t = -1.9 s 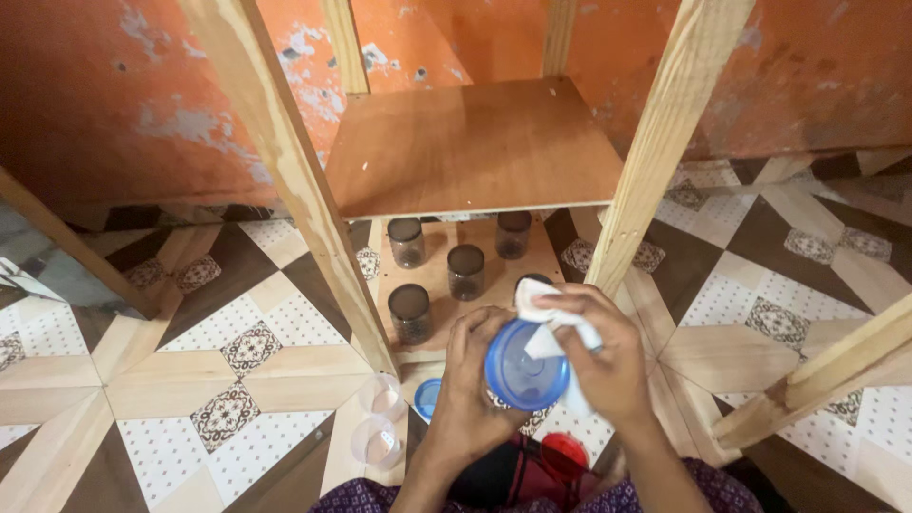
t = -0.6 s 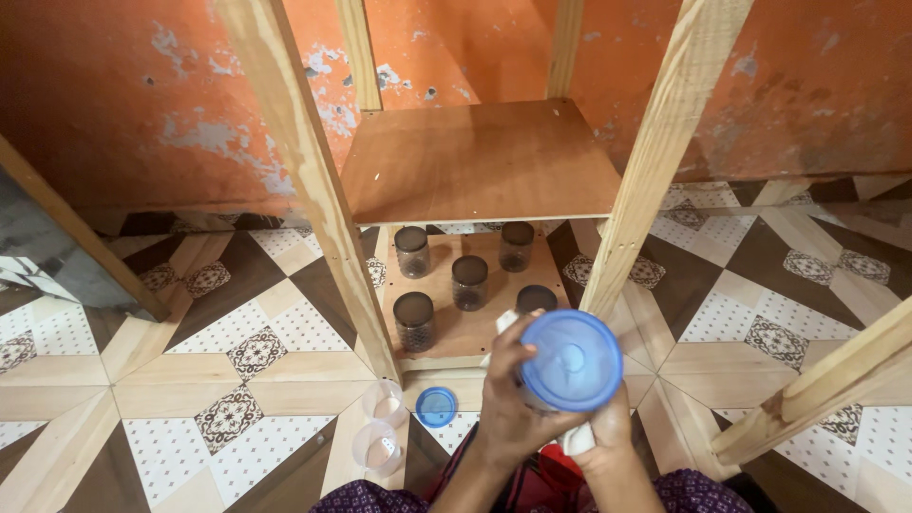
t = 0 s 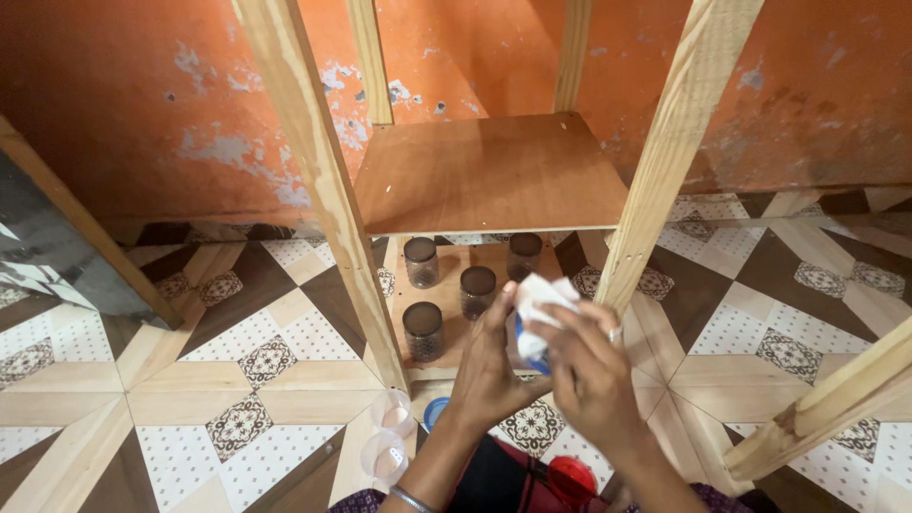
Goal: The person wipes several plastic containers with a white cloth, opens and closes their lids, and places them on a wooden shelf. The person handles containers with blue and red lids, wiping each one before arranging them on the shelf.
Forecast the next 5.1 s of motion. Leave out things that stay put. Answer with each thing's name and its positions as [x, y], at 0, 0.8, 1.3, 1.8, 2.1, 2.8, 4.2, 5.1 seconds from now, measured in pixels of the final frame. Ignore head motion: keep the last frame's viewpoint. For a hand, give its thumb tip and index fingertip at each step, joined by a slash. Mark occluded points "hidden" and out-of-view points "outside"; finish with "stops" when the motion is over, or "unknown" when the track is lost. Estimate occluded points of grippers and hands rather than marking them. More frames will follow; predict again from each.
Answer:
clear plastic container with blue lid: [530, 342] [503, 293] [505, 287] [517, 261] [406, 170] [404, 176] [389, 182] [389, 182]
white cloth: [544, 308] [540, 303] [566, 337] [553, 345] [557, 364] [605, 412] [537, 471] [547, 465]
blue plastic lid: [436, 415] [436, 415] [436, 415] [436, 415] [436, 415] [436, 415] [517, 411] [523, 412]
left hand: [557, 373]/[510, 287] [537, 332]/[468, 247] [538, 321]/[478, 245] [550, 294]/[487, 239] [433, 186]/[388, 157] [407, 197]/[394, 154] [516, 426]/[517, 415] [464, 426]/[447, 364]
right hand: [555, 341]/[537, 322] [546, 340]/[523, 313] [561, 284]/[548, 263] [564, 297]/[542, 297] [571, 341]/[545, 328] [612, 394]/[598, 388] [506, 447]/[516, 380] [512, 448]/[522, 379]

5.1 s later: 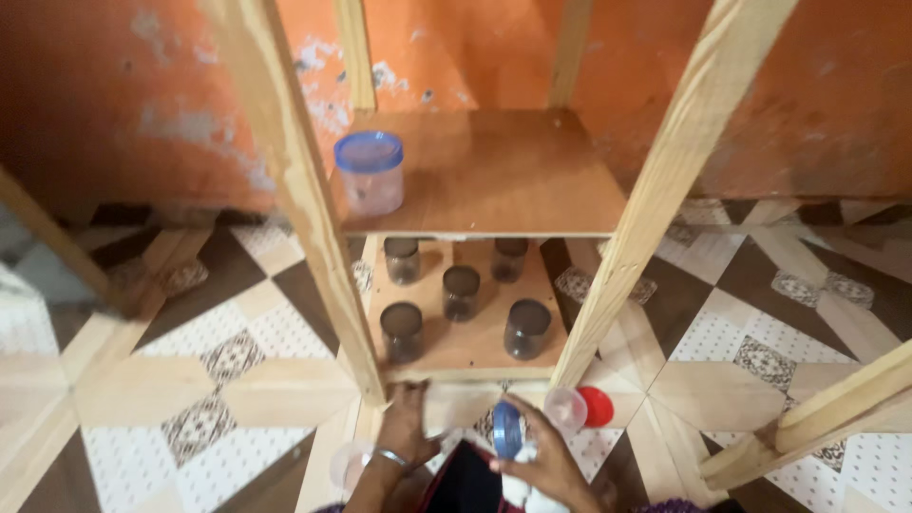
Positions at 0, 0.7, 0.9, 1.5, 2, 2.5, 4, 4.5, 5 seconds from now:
white cloth: [530, 484] [572, 489] [566, 483] outside outside [570, 498] outside [575, 499] [534, 388]
blue plastic lid: [506, 430] [536, 427] [520, 440] [559, 456] [574, 467] [547, 407] [546, 458] [544, 430] [543, 446]
clear plastic container: hidden [498, 442] [496, 445] [523, 456] [535, 470] [531, 438] [506, 445] [519, 445] [519, 446]
left hand: [442, 442]/[425, 376] [515, 493]/[475, 396] [506, 494]/[489, 398] [538, 503]/[529, 402] outside/[537, 404] [526, 449]/[540, 387] [490, 397]/[508, 402] [543, 487]/[517, 378] [549, 462]/[513, 374]
right hand: [493, 467]/[504, 393] [534, 475]/[527, 384] [527, 495]/[511, 394] [542, 499]/[544, 394] [569, 506]/[554, 411] [548, 404]/[527, 383] outside/[550, 393] [546, 445]/[532, 370] [537, 402]/[531, 377]

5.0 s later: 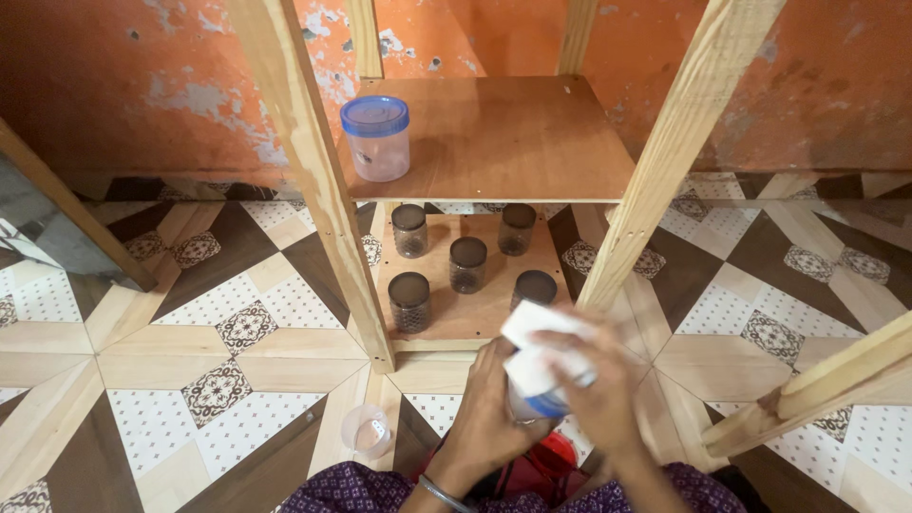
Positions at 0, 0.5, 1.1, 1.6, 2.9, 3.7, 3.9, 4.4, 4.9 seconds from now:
white cloth: [542, 346] [558, 351] [589, 354] [542, 356] [577, 366] [570, 388] [511, 327] [526, 321] [541, 428]
blue plastic lid: [549, 399] [527, 388] [533, 367] [501, 325] [484, 313] [520, 347] [534, 367] [534, 376] [517, 351]
clear plastic container: [524, 402] [516, 395] [526, 382] [513, 360] [505, 342] [535, 388] [544, 406] [538, 393] [516, 365]
left hand: [553, 419]/[522, 334] [538, 418]/[519, 337] [562, 422]/[512, 323] [500, 328]/[495, 320] [513, 350]/[460, 289] [515, 381]/[508, 323] [543, 410]/[498, 320] [576, 411]/[504, 341] [546, 388]/[474, 312]
right hand: [545, 360]/[539, 336] [560, 361]/[549, 327] [589, 322]/[572, 303] [535, 382]/[534, 345] [592, 364]/[587, 343] [586, 360]/[561, 336] [585, 357]/[555, 350] [599, 382]/[567, 358] [555, 378]/[530, 370]

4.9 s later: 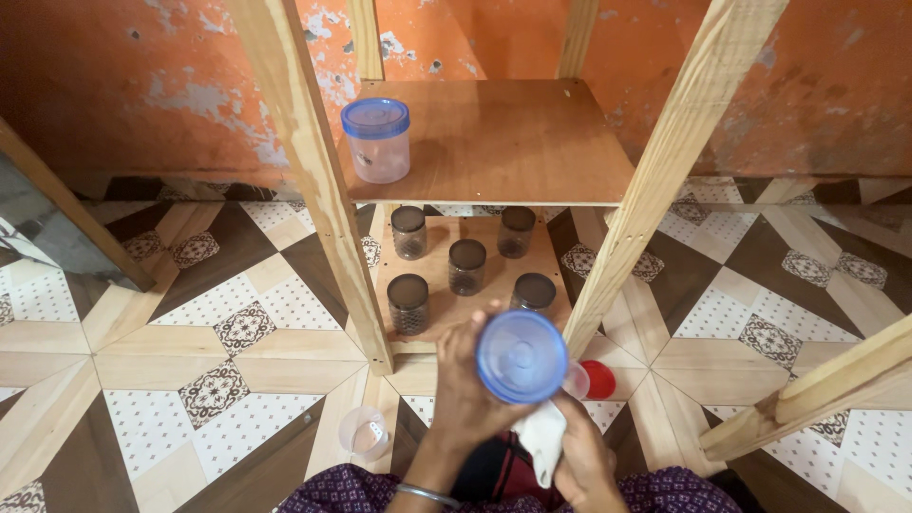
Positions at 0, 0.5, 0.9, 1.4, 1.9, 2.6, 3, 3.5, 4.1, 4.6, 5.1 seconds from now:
white cloth: [543, 435] [513, 358] [515, 373] [573, 352] [557, 354] [521, 356] [547, 331] [606, 337] [555, 329] [562, 398] [559, 325]
blue plastic lid: [522, 356] [519, 355] [517, 347] [514, 318] [471, 316] [527, 319] [506, 311] [553, 324] [509, 273] [578, 324] [578, 291]
clear plastic container: [520, 370] [505, 387] [504, 372] [521, 358] [506, 335] [499, 345] [482, 327] [530, 346] [519, 314] [571, 343] [563, 337]
left hand: [550, 395]/[480, 317] [521, 397]/[496, 321] [521, 391]/[493, 320] [527, 378]/[482, 298] [479, 337]/[469, 324] [521, 368]/[495, 303] [514, 350]/[467, 284] [560, 382]/[512, 291] [477, 289]/[513, 277] [594, 370]/[546, 308] [571, 349]/[550, 251]
right hand: [558, 384]/[533, 376] [533, 396]/[522, 364] [538, 410]/[515, 384] [577, 340]/[571, 308] [547, 385]/[549, 352] [557, 392]/[537, 356] [567, 357]/[537, 332] [600, 316]/[587, 278] [553, 381]/[538, 341] [607, 325]/[574, 311] [587, 365]/[563, 333]

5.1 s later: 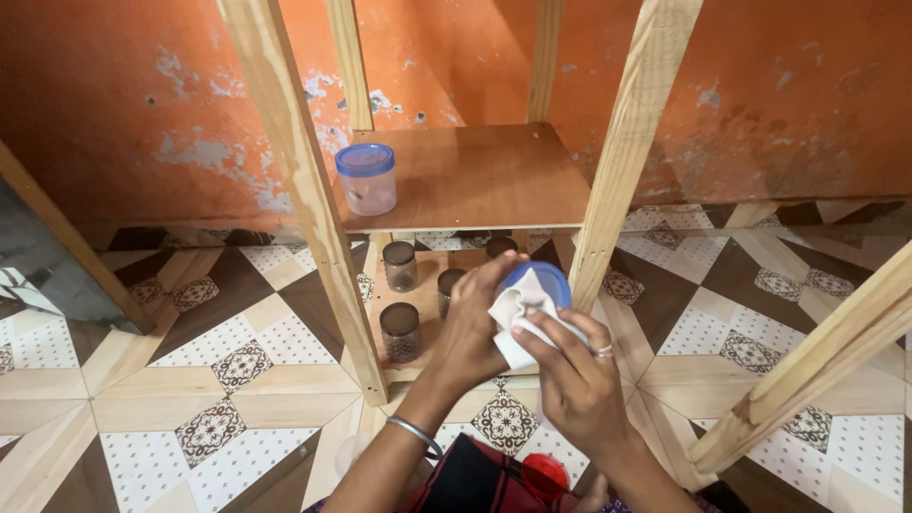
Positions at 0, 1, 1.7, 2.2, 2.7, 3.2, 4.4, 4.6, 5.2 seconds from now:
white cloth: [523, 318] [584, 312] [510, 345] [519, 345] [540, 346] [505, 334] [547, 257] [521, 248] [562, 270]
blue plastic lid: [539, 289] [521, 296] [434, 258] [484, 287] [494, 315] [523, 314] [497, 211] [482, 195] [585, 179]
clear plastic container: [527, 329] [509, 315] [468, 293] [507, 309] [514, 349] [492, 345] [502, 257] [496, 230] [565, 195]
left hand: [539, 343]/[511, 255] [536, 346]/[493, 257] [400, 286]/[454, 263] [458, 306]/[514, 299] [492, 317]/[481, 313] [524, 377]/[469, 290] [468, 229]/[488, 222] [452, 206]/[476, 200] [576, 239]/[568, 168]
right hand: [549, 352]/[526, 324] [591, 291]/[580, 253] [530, 374]/[504, 345] [518, 367]/[502, 346] [557, 376]/[531, 350] [545, 365]/[503, 338] [555, 305]/[534, 265] [545, 296]/[513, 256] [592, 191]/[557, 185]

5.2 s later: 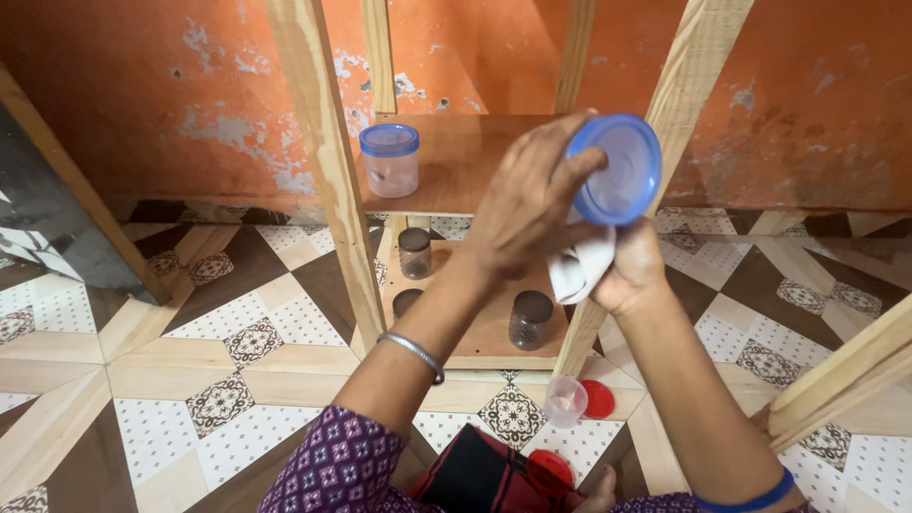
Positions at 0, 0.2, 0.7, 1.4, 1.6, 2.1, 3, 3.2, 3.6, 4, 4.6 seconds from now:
white cloth: [581, 265] [574, 247] [529, 166] [557, 200] [542, 212] [537, 240] [584, 330] [588, 341] [600, 223] [591, 342] [546, 291]
blue plastic lid: [614, 170] [559, 131] [529, 210] [506, 211] [490, 207] [470, 204] [554, 279] [539, 259] [533, 247] [554, 285] [557, 255]
clear plastic container: [591, 185] [539, 156] [517, 227] [487, 231] [499, 254] [500, 237] [582, 277] [574, 292] [575, 276] [565, 307] [541, 280]
left hand: [600, 233]/[598, 156] [566, 178]/[539, 77] [556, 246]/[488, 120] [518, 262]/[444, 150] [500, 227]/[458, 177] [470, 213]/[453, 204] [590, 307]/[575, 254] [595, 325]/[593, 283] [578, 262]/[529, 208] [576, 345]/[589, 246] [531, 296]/[555, 209]
right hand: [618, 184]/[581, 176] [589, 209]/[572, 193] [581, 201]/[532, 164] [564, 201]/[545, 157] [549, 214]/[547, 165] [545, 264]/[552, 216] [604, 237]/[563, 229] [603, 242]/[564, 241] [619, 253]/[597, 223] [597, 242]/[541, 256] [531, 297]/[529, 281]

